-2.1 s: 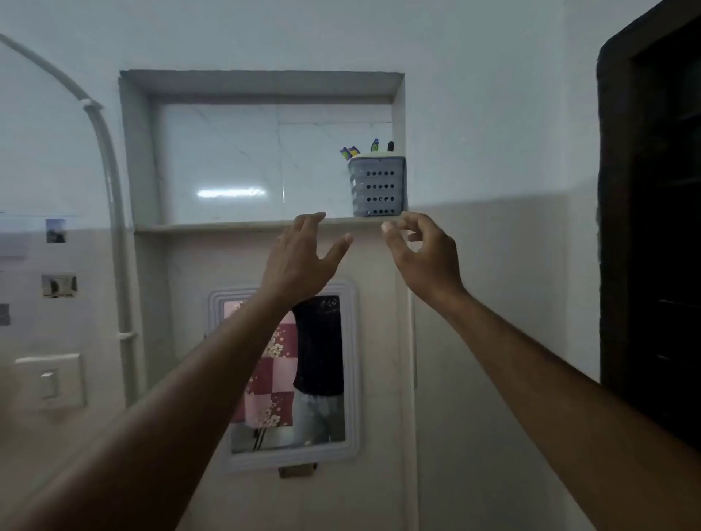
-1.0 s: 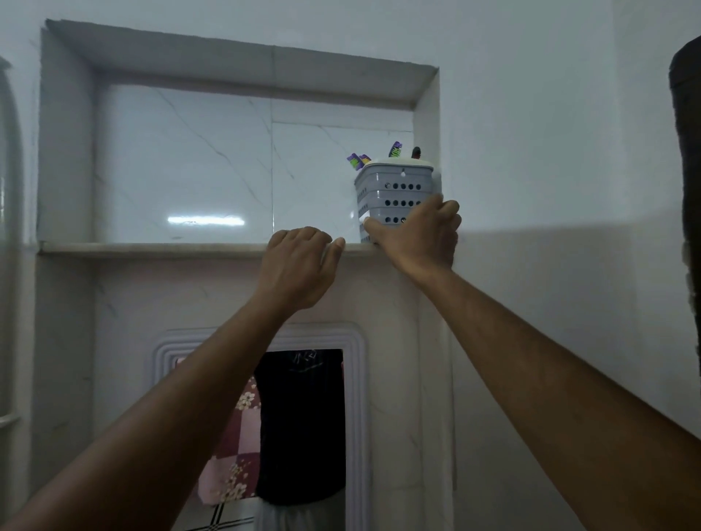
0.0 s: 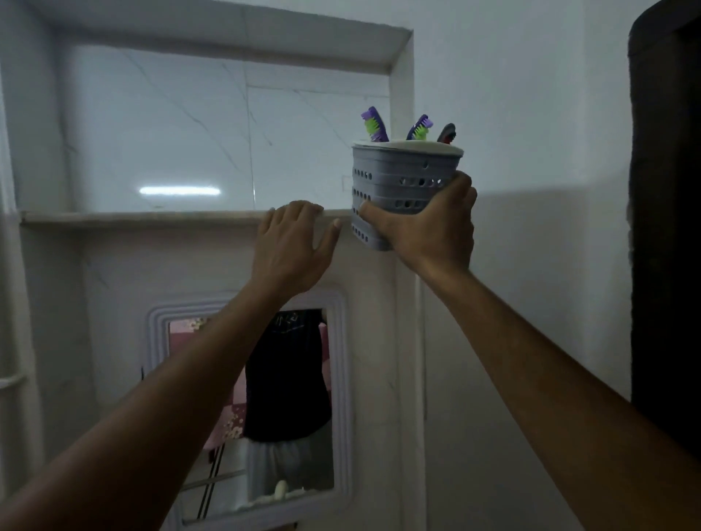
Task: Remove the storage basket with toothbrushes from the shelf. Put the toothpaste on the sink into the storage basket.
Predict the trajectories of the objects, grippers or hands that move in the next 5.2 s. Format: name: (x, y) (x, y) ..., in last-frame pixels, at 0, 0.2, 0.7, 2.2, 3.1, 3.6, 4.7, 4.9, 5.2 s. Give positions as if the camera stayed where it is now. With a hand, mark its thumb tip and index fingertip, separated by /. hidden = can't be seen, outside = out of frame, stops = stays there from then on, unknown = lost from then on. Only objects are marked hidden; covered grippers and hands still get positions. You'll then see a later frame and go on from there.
gray perforated toothbrush basket: (403, 194) (416, 229) (404, 425) outside outside outside outside outside outside
left hand: (336, 222)/(317, 214) (345, 252)/(326, 235) (339, 449)/(317, 425) outside outside outside outside outside outside
right hand: (360, 206)/(439, 176) (373, 246)/(450, 207) (362, 461)/(429, 392) outside outside outside outside outside outside

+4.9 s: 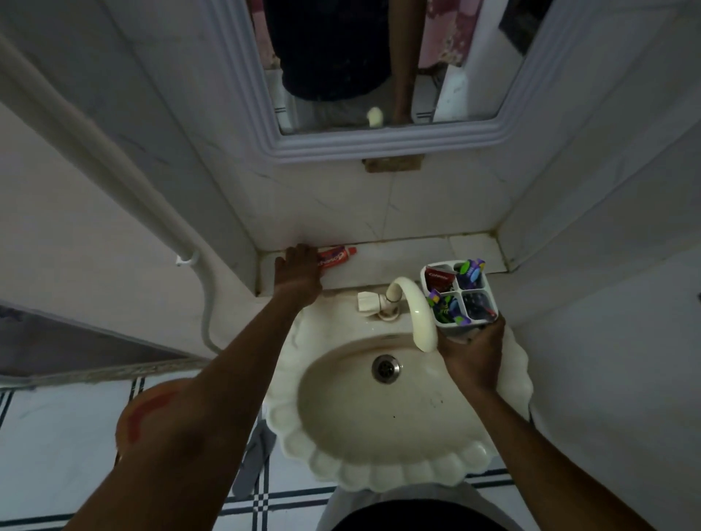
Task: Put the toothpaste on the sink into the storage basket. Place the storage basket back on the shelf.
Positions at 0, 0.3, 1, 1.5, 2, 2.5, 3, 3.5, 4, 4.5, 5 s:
gray perforated toothbrush basket: (458, 299) (460, 298) (469, 307) (481, 314) (487, 300) (667, 250) hidden hidden hidden hidden hidden
red and purple toothpaste tube with white cap: (439, 279) (441, 279) (444, 284) (452, 281) (460, 277) (622, 163) hidden hidden hidden hidden hidden
red Closeup toothpaste tube: (324, 259) (329, 262) (475, 267) (528, 307) (517, 295) outside hidden hidden hidden hidden hidden
left hand: (319, 275)/(312, 253) (328, 266)/(318, 259) (445, 262)/(447, 246) (492, 286)/(499, 284) (460, 262)/(452, 255) (555, 172)/(530, 155) unknown
right hand: (426, 330)/(481, 310) (426, 330)/(483, 307) (436, 327)/(488, 303) (445, 329)/(493, 295) (457, 319)/(504, 289) (635, 237)/outside unknown

